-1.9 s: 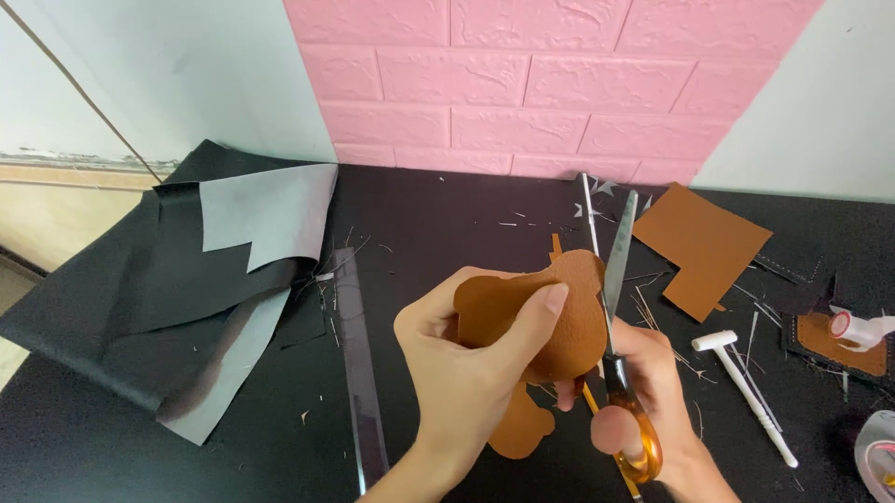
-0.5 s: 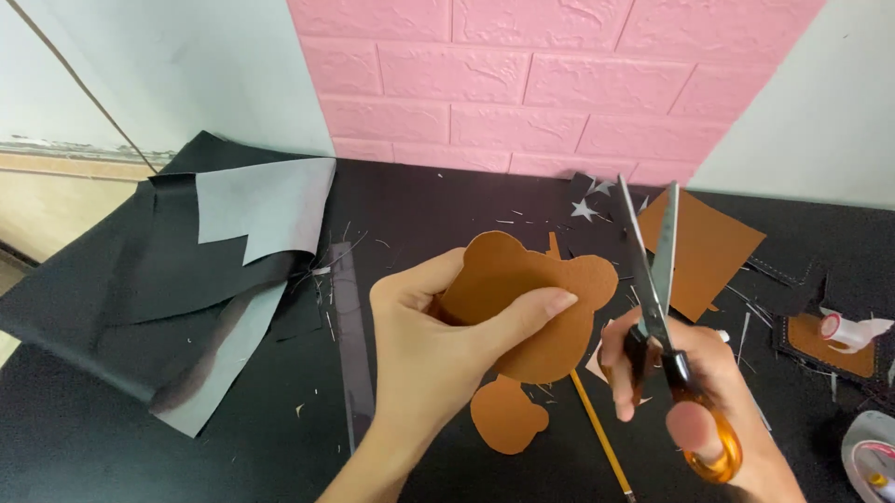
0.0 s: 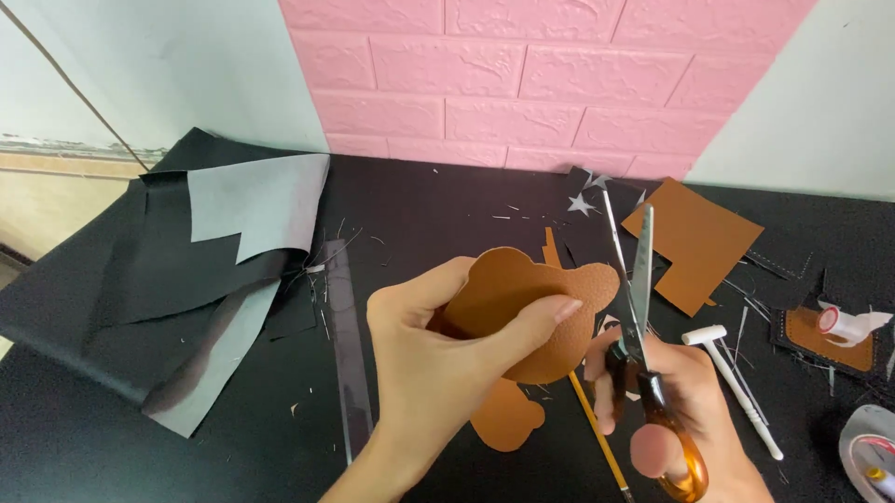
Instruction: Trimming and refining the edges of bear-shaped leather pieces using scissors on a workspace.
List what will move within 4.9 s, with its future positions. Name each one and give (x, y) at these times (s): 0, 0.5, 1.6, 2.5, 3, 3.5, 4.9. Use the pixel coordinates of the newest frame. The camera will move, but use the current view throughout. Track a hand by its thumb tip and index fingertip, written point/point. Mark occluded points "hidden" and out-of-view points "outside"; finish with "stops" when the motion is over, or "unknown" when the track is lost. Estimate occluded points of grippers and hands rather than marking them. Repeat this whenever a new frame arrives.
orange-handled scissors: (638, 356) (632, 351) (755, 317) (607, 357) (610, 357) (612, 364) (618, 400)
bear-shaped brown leather piece: (526, 312) (528, 315) (582, 309) (509, 275) (512, 281) (495, 274) (510, 314)
left hand: (563, 301)/(529, 310) (567, 304)/(537, 297) (600, 326)/(532, 219) (560, 299)/(537, 267) (570, 304)/(540, 274) (555, 308)/(500, 243) (538, 364)/(550, 243)
right hand: (645, 381)/(589, 376) (649, 441)/(591, 377) (633, 343)/(668, 318) (625, 446)/(555, 381) (621, 444)/(564, 384) (625, 461)/(591, 406) (688, 474)/(605, 433)

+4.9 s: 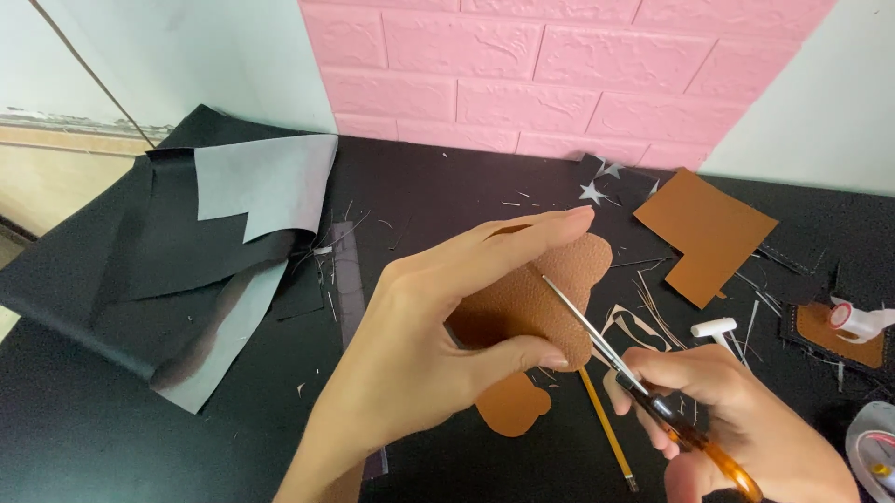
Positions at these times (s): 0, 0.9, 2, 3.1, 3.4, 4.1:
orange-handled scissors: (636, 388) (630, 393) (623, 400) (650, 377) (650, 374) (647, 360)
bear-shaped brown leather piece: (534, 296) (534, 308) (531, 315) (552, 291) (552, 294) (558, 298)
left hand: (561, 348)/(581, 223) (554, 363)/(589, 238) (554, 359)/(595, 250) (593, 324)/(584, 197) (595, 327)/(569, 178) (602, 328)/(528, 169)
right hand: (714, 465)/(619, 421) (709, 468)/(618, 436) (685, 484)/(594, 381) (727, 462)/(612, 432) (738, 451)/(622, 431) (712, 446)/(624, 420)

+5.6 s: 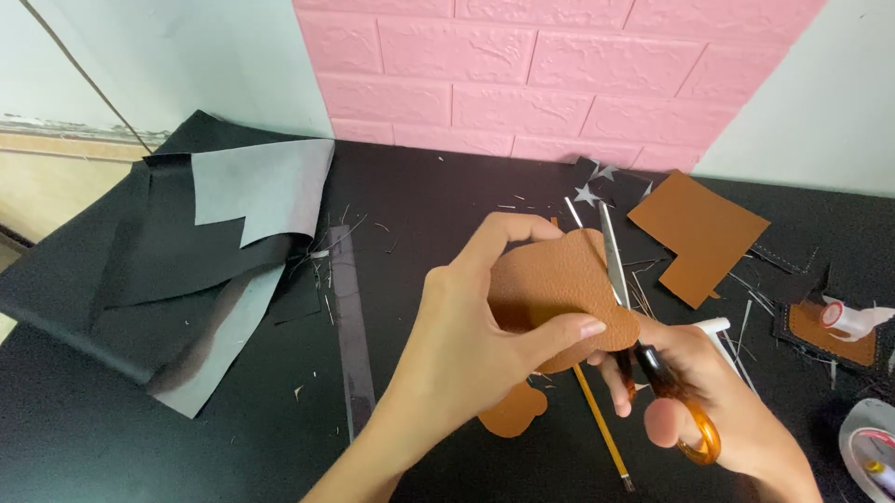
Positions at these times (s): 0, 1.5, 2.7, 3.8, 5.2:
orange-handled scissors: (636, 349) (634, 366) (638, 377) (595, 285) (723, 265)
bear-shaped brown leather piece: (562, 296) (552, 333) (555, 344) (592, 355) (584, 294)
left hand: (592, 322)/(554, 241) (575, 304)/(533, 328) (570, 307)/(515, 335) (585, 314)/(487, 326) (572, 306)/(504, 308)
right hand: (675, 419)/(564, 347) (669, 438)/(572, 369) (682, 444)/(621, 417) (652, 442)/(599, 416) (626, 301)/(648, 283)

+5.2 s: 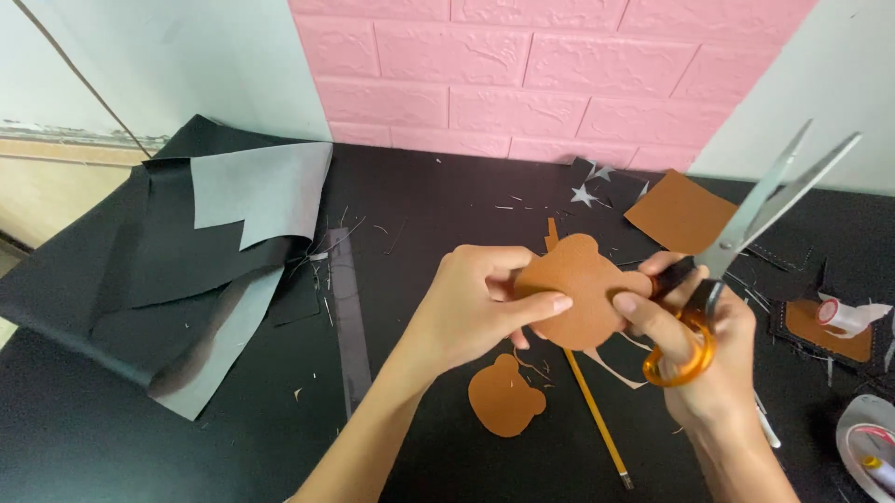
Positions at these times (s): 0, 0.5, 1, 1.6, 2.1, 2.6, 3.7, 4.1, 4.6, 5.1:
orange-handled scissors: (715, 261) (659, 259) (627, 311) (627, 323) stops
bear-shaped brown leather piece: (579, 292) (549, 271) (515, 294) (479, 347) (453, 331) (468, 342) (513, 348) (504, 365) (487, 369) hidden
bear-shaped brown leather piece: (505, 397) (505, 397) (505, 397) (505, 397) (508, 396) (513, 385) (540, 382) (546, 381) (526, 377) (532, 400)
left hand: (567, 304)/(499, 306) (535, 257)/(522, 271) (495, 287)/(477, 285) (464, 358)/(448, 315) (443, 346)/(423, 310) (454, 361)/(450, 319) (497, 388)/(510, 379) (510, 408)/(522, 387) (493, 396)/(484, 342) (503, 411)/(521, 390)
right hand: (621, 299)/(643, 280) (601, 296)/(598, 284) (611, 340)/(643, 333) (569, 378)/(591, 353) (530, 430)/(539, 388) (519, 406)/(530, 344) (564, 362)/(560, 365) (570, 368)/(581, 373) (529, 391)/(548, 342) (523, 401)/(535, 390)

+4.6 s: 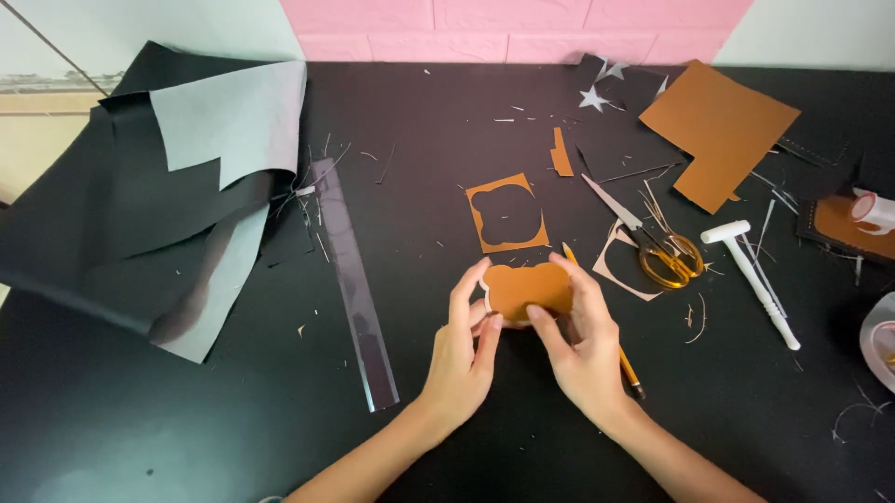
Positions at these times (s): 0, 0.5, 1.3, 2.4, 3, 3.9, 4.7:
bear-shaped brown leather piece: (529, 291) (535, 316) (521, 331) (512, 328) (499, 321) (500, 332) (500, 305)
left hand: (497, 317)/(485, 263) (509, 331)/(526, 309) (507, 318)/(511, 296) (501, 310)/(494, 288) (489, 306)/(482, 288) (495, 313)/(499, 296) (473, 287)/(472, 257)
right hand: (536, 310)/(554, 258) (529, 321)/(542, 308) (537, 305)/(528, 293) (548, 301)/(508, 282) (537, 299)/(519, 276) (522, 305)/(516, 287) (522, 305)/(524, 297)

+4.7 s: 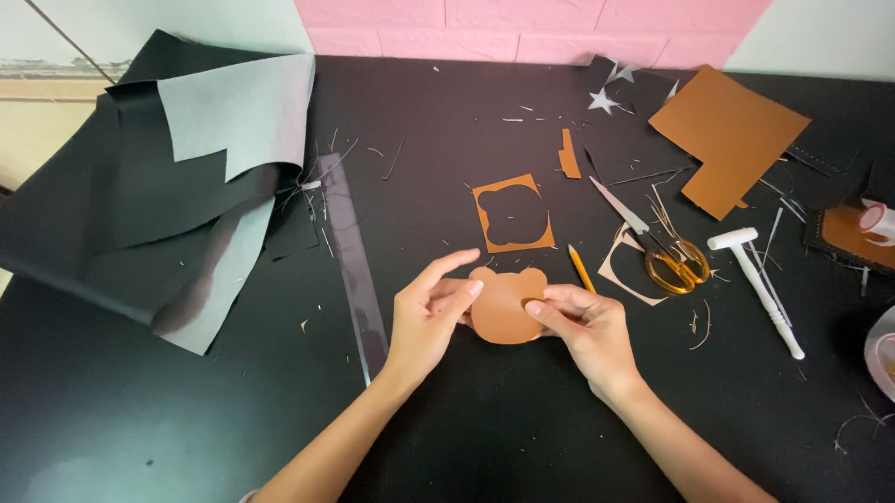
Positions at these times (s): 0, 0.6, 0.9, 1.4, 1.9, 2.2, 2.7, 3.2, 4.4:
bear-shaped brown leather piece: (506, 306) (508, 298) (510, 299) (521, 317) (523, 321) (525, 309) (530, 328) (539, 317) (518, 312)
left hand: (479, 287)/(478, 257) (485, 295)/(480, 259) (485, 296)/(482, 259) (495, 303)/(493, 290) (512, 317)/(504, 294) (505, 318)/(499, 281) (506, 325)/(512, 298) (511, 326)/(513, 286) (509, 337)/(512, 354)
right hand: (528, 306)/(530, 298) (529, 299)/(529, 293) (529, 299)/(527, 292) (545, 291)/(538, 289) (538, 300)/(533, 292) (539, 296)/(542, 276) (539, 295)/(541, 284) (552, 280)/(551, 271) (546, 315)/(563, 292)

